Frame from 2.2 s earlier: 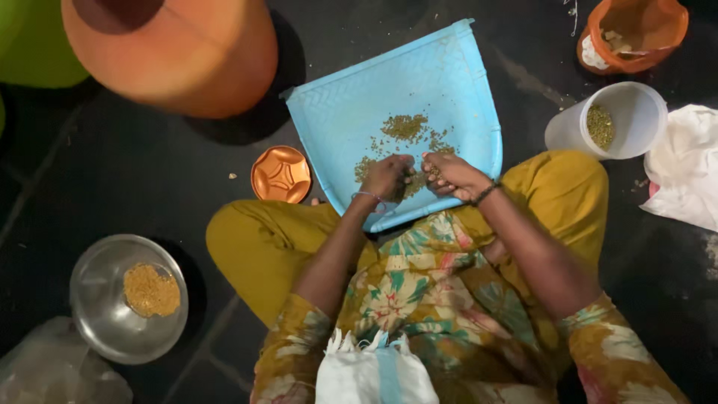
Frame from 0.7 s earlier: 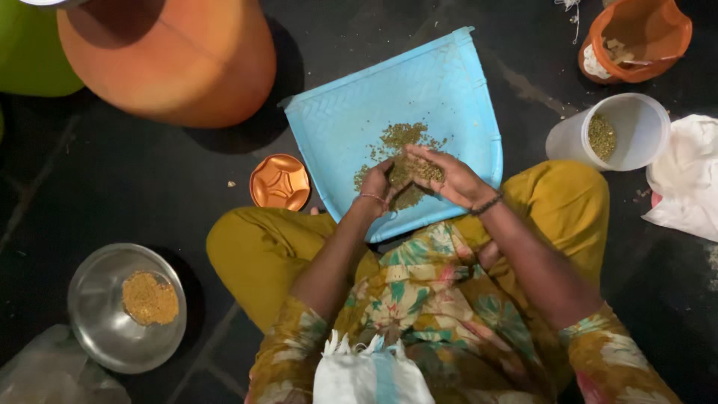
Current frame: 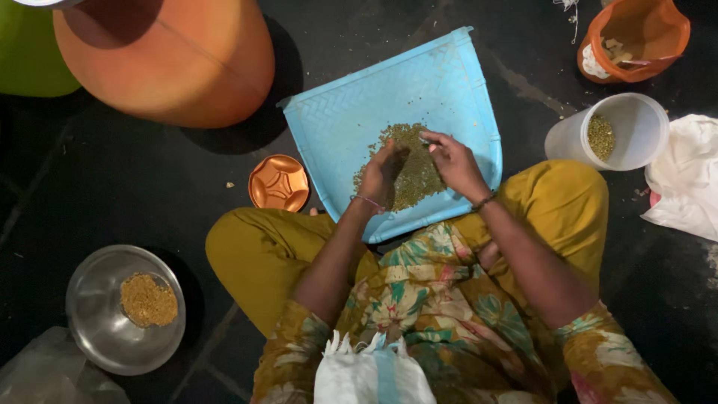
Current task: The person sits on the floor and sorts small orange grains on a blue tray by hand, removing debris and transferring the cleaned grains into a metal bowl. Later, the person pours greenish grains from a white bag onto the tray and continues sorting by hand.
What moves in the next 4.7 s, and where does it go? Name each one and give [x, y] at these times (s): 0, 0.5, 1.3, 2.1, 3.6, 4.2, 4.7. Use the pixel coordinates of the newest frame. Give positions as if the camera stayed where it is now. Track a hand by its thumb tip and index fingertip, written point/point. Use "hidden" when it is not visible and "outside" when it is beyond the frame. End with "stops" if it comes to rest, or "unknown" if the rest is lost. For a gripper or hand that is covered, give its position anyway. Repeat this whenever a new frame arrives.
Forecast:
left hand: [388, 142]/[408, 144] [388, 146]/[392, 141] [362, 136]/[366, 133] [374, 145]/[378, 141] stops
right hand: [429, 149]/[424, 136] [428, 146]/[436, 141] [467, 132]/[467, 123] [436, 117]/[439, 116] [430, 120]/[424, 117] [431, 115]/[431, 115] [433, 116]/[432, 113]

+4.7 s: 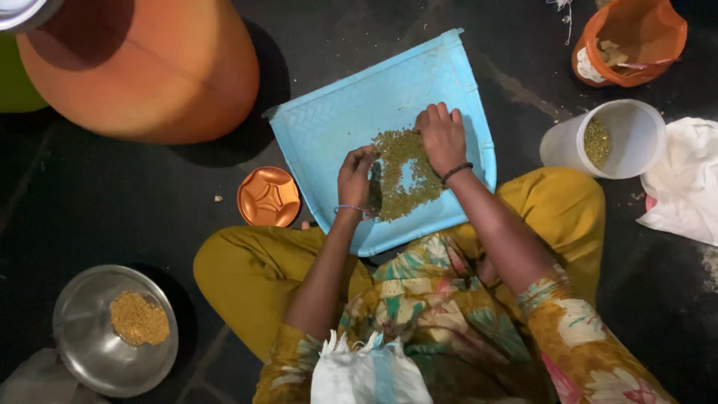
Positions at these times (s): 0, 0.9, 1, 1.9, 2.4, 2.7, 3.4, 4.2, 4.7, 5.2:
pile of greenish grains: [404, 173] [396, 174] [396, 176] [398, 179] [394, 182] [394, 182] [389, 166] stops
left hand: [368, 155]/[371, 150] [399, 165]/[398, 161] [403, 169]/[400, 160] [406, 183]/[406, 171] [377, 179]/[377, 173] [276, 173]/[269, 174] [304, 171]/[297, 168] [347, 165]/[343, 159] [352, 169]/[349, 166] [350, 167]/[346, 164]
right hand: [424, 125]/[423, 123] [419, 169]/[413, 173] [424, 170]/[418, 170] [419, 173]/[407, 181] [422, 169]/[409, 170] [434, 162]/[422, 163] [384, 184]/[402, 181] [386, 208]/[385, 206] [417, 126]/[418, 125] [412, 123]/[414, 122]

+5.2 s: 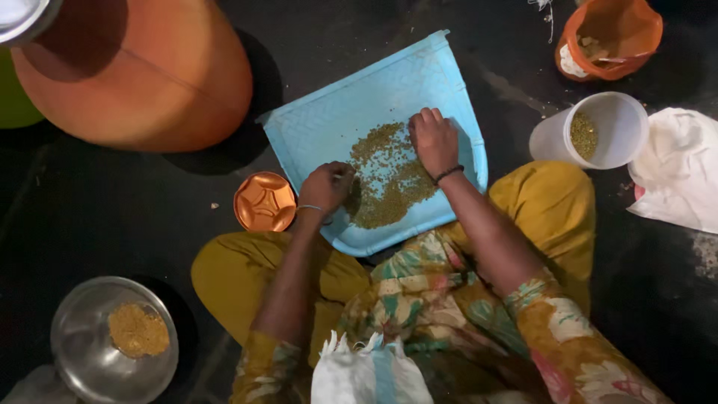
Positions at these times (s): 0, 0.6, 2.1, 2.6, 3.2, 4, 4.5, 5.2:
left hand: [352, 174]/[348, 171] [356, 174]/[354, 165] [261, 198]/[242, 200] [258, 177]/[251, 170] [370, 174]/[370, 154] [369, 171]/[369, 155] [382, 176]/[380, 162] [382, 177]/[377, 171]
right hand: [413, 128]/[415, 127] [410, 140]/[413, 136] [433, 138]/[427, 135] [368, 196]/[365, 169] [420, 155]/[416, 153] [405, 153]/[405, 154] [391, 167]/[393, 167] [394, 164]/[388, 169]

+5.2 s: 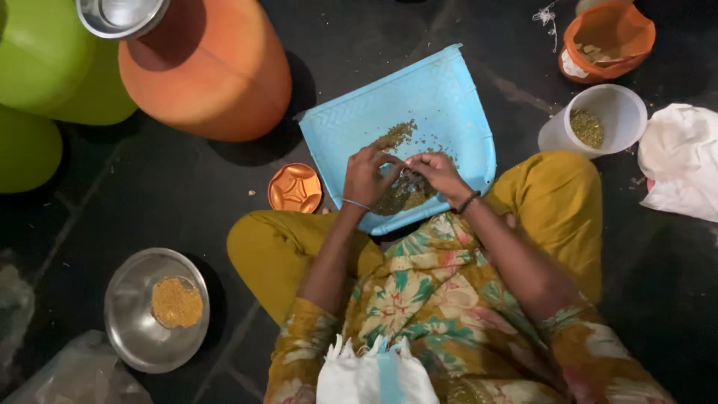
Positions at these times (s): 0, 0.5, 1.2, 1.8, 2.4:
left hand: [401, 168]/[396, 162] [289, 193]/[278, 195] [336, 152]/[327, 143] [351, 153]/[328, 137] [344, 147]/[331, 135]
right hand: [412, 160]/[406, 166] [427, 158]/[422, 161] [402, 203]/[401, 171] [372, 190]/[367, 153] [453, 147]/[438, 140]

